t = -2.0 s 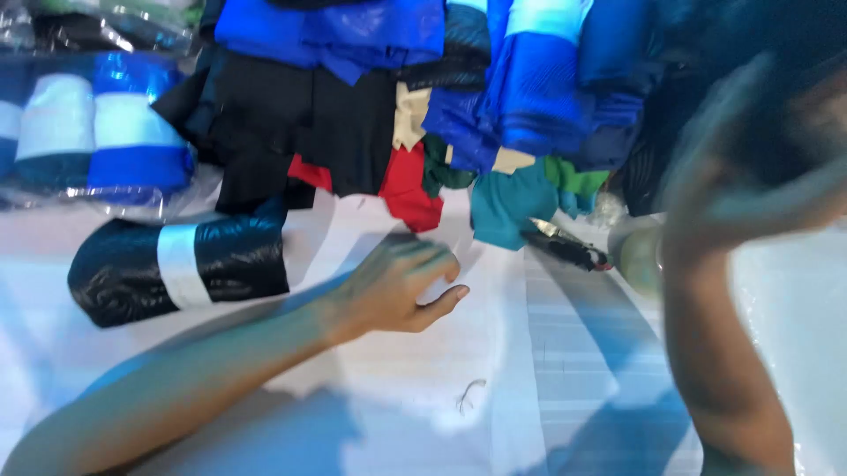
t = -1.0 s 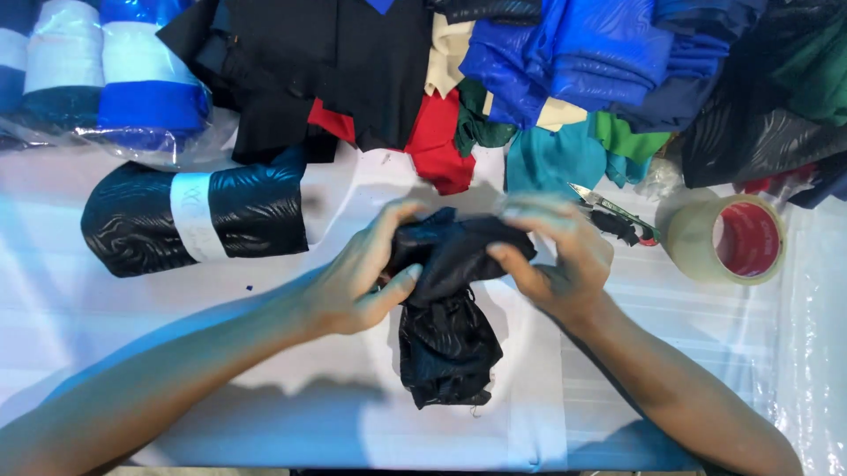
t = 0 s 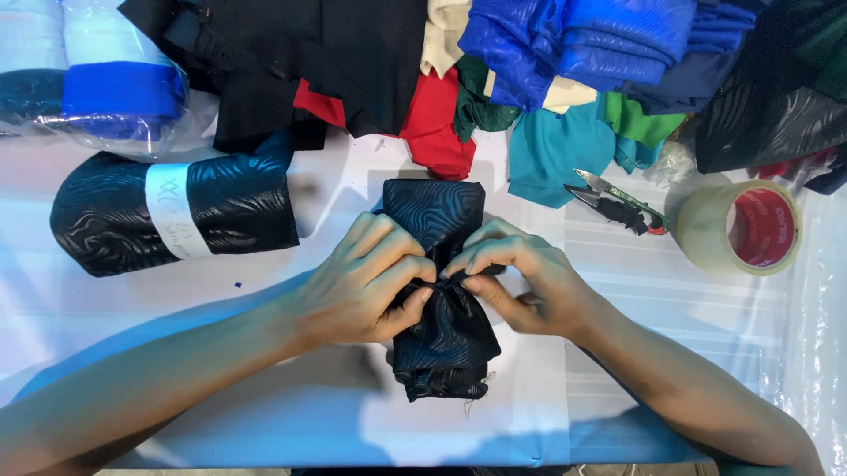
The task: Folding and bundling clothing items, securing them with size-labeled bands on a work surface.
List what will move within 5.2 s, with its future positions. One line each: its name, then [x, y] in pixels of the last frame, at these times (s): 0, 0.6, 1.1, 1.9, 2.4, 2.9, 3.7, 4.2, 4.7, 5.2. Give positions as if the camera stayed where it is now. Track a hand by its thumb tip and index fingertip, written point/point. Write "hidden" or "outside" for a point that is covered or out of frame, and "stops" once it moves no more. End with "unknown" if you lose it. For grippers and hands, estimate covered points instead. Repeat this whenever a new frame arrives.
black patterned fabric bundle: [439, 288] [445, 281] [442, 278] stops
black fabric tie strip: [442, 280] [459, 273] [458, 274] [455, 272] [444, 281] [446, 279] [453, 276] [458, 273] [458, 273] [451, 275]
left hand: [430, 285]/[430, 278] [423, 302]/[428, 309] [436, 275]/[438, 277] [436, 272]/[437, 275] [433, 304]/[440, 293] [437, 293]/[438, 289] [435, 279]/[439, 281] [437, 277]/[442, 274] [442, 282]/[446, 273] [439, 278]/[442, 279]
right hand: [461, 276]/[460, 269] [463, 273]/[480, 258] [465, 272]/[477, 258] [473, 261]/[477, 258] [455, 276]/[450, 282] [456, 274]/[450, 279] [470, 282]/[470, 270] [532, 300]/[522, 307] [508, 321]/[505, 324] [467, 270]/[463, 275]

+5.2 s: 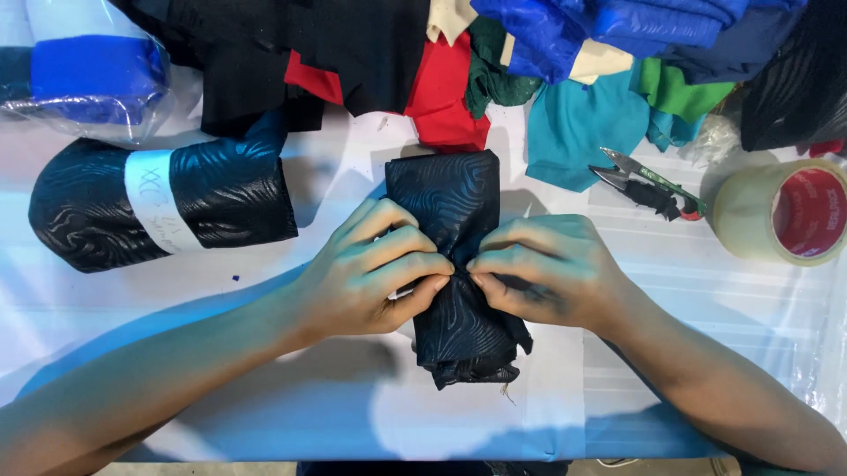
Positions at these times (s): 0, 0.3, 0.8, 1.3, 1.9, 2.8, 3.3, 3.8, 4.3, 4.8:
black patterned fabric bundle: [455, 267] [456, 267] [456, 268] [450, 288] stops
black fabric tie strip: [461, 270] [463, 267] [466, 269] [454, 298] [453, 295] [452, 292] [451, 287] [455, 287] stops
left hand: [448, 272]/[451, 273] [451, 271]/[452, 273] [443, 273]/[449, 271] [450, 297]/[455, 306] [451, 295]/[456, 297] [448, 293]/[454, 295] [447, 290]/[455, 293] [451, 290]/[454, 288] [453, 292]/[462, 290] [447, 295]/[453, 294]
right hand: [478, 264]/[474, 270] [475, 256]/[471, 261] [483, 264]/[487, 267] [454, 292]/[458, 305] [457, 282]/[458, 296] [471, 281]/[460, 297] [468, 284]/[454, 303] [470, 273]/[450, 272] [473, 280]/[460, 287] [474, 288]/[451, 292]

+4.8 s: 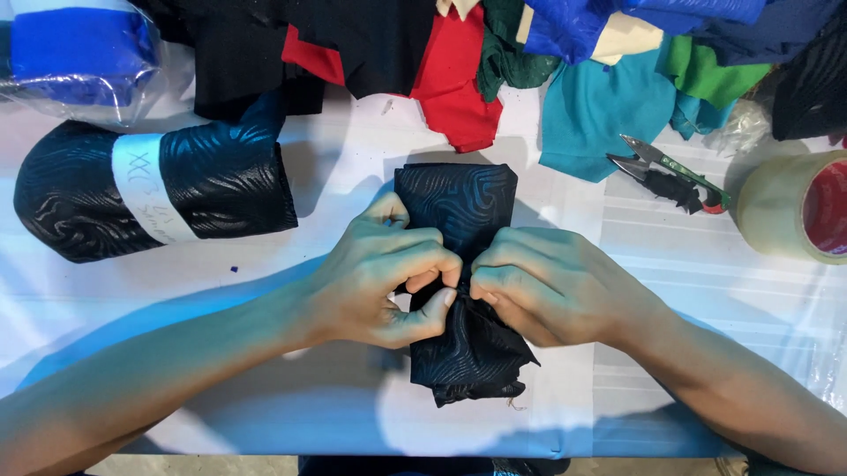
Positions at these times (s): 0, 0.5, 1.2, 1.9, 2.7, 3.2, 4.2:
left hand: [456, 288]/[462, 288] [466, 296]/[464, 294] [469, 291]/[467, 287] [453, 283]/[458, 280] [454, 274]/[454, 265] [432, 254]/[443, 247] [382, 197]/[390, 223]
right hand: [485, 283]/[461, 286] [485, 272]/[454, 283] [489, 268]/[472, 281] [488, 283]/[455, 282] [496, 280]/[465, 277] [502, 286]/[476, 289] [531, 288]/[527, 305]

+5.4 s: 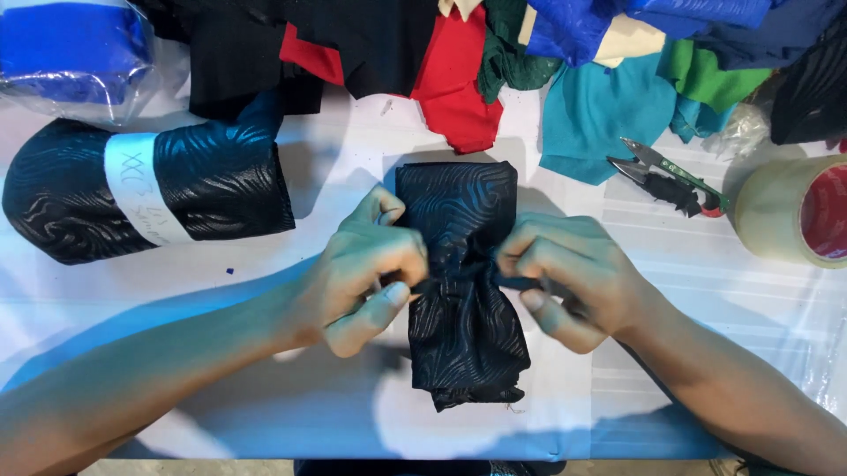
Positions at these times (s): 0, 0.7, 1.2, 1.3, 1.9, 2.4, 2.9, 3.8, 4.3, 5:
black patterned fabric bundle: [462, 283] [465, 279] [468, 278] [470, 280] [474, 278] [467, 275] [463, 269] [485, 324] stops
black fabric tie strip: [506, 280] [618, 226] [639, 219] [644, 218] [675, 208] [706, 195] stops
folded black patterned fabric piece: hidden hidden hidden hidden hidden hidden [455, 237] [503, 219] [685, 156] [809, 156]
left hand: [402, 286]/[399, 290] [457, 307]/[464, 278] [464, 310]/[467, 289] [467, 309]/[470, 290] [448, 246]/[428, 158] [424, 208]/[417, 147] [409, 203]/[377, 147] [452, 205]/[417, 105] [630, 112]/[627, 32] [792, 91]/outside
right hand: [525, 296]/[538, 288] [751, 79]/[739, 127] unknown

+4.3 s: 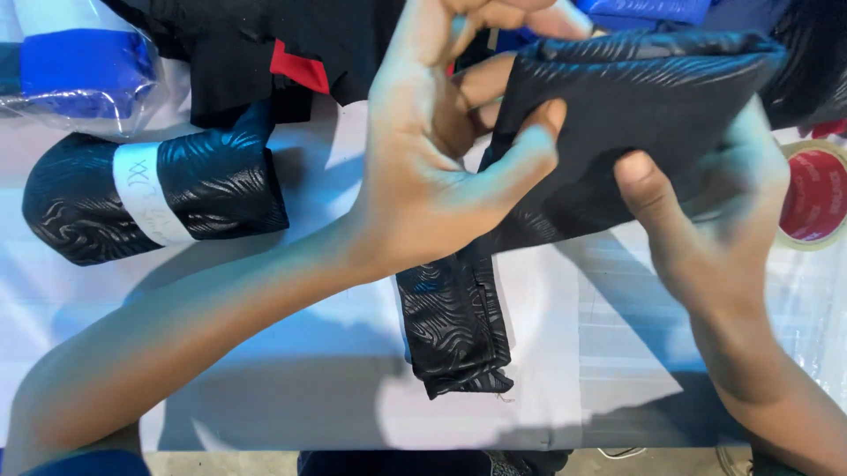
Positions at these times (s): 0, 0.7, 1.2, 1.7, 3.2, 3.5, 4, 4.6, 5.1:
black patterned fabric bundle: [450, 304] [450, 304] [450, 304] [450, 304] [433, 254] [435, 229] stops
black fabric tie strip: [664, 182] [664, 182] [664, 182] [664, 182] [664, 182] [664, 182] [664, 182] [607, 213] [528, 243]
folded black patterned fabric piece: [615, 139] [723, 133] [755, 132] [716, 151] [437, 248] [437, 225] [433, 228] stops
left hand: [559, 101]/[537, 30] [688, 75]/outside [731, 69]/[807, 9] [575, 308]/[591, 225] [428, 276]/[399, 209] [426, 243]/[363, 140] [434, 316]/[421, 173] [433, 306]/[420, 174] [409, 335]/[413, 205]
right hand: [627, 160]/[660, 70] [665, 193]/[713, 80] [690, 149]/[757, 61] outside [436, 238]/[474, 226] [440, 226]/[492, 217] [407, 282]/[443, 146] [581, 207]/[602, 202] [492, 255]/[483, 246]

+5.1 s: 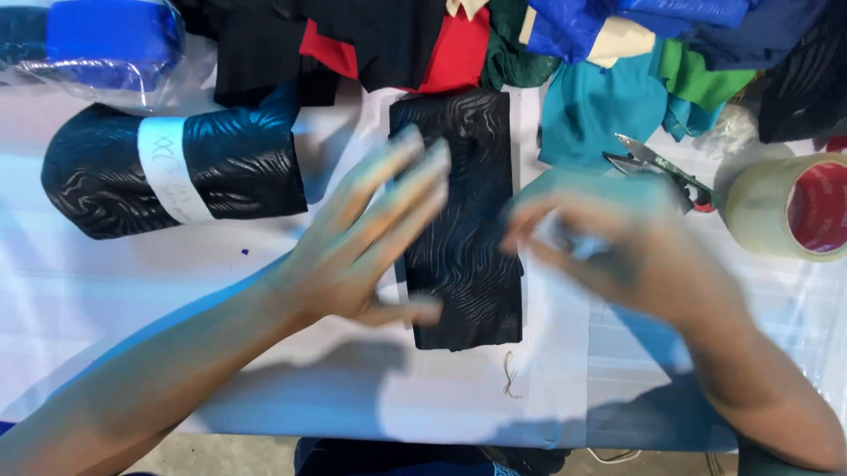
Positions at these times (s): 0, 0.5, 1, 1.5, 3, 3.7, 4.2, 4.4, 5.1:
black patterned fabric bundle: [459, 221] [459, 221] [459, 221] [459, 221] [456, 210] [428, 212] [387, 257] [441, 237] [440, 238]
black fabric tie strip: [562, 235] [519, 212] [497, 206] [489, 208] [466, 210] [447, 243] [498, 230] [517, 226] [505, 219]
folded black patterned fabric piece: [459, 221] [459, 221] [459, 221] [459, 221] [456, 210] [428, 212] hidden hidden hidden
left hand: [436, 323]/[446, 194] [382, 180]/[403, 191] [384, 234]/[374, 235] [358, 242]/[369, 207] [430, 248]/[412, 235] [413, 235]/[405, 185] [308, 286]/[371, 214] [435, 286]/[474, 278] [421, 255]/[449, 237]
right hand: [519, 248]/[513, 238] [544, 221]/[533, 206] [531, 204]/[528, 194] [535, 232]/[535, 192] [486, 217]/[497, 207] [477, 256]/[489, 222] [586, 155]/[529, 163] [561, 150]/[508, 180] [523, 224]/[518, 219]

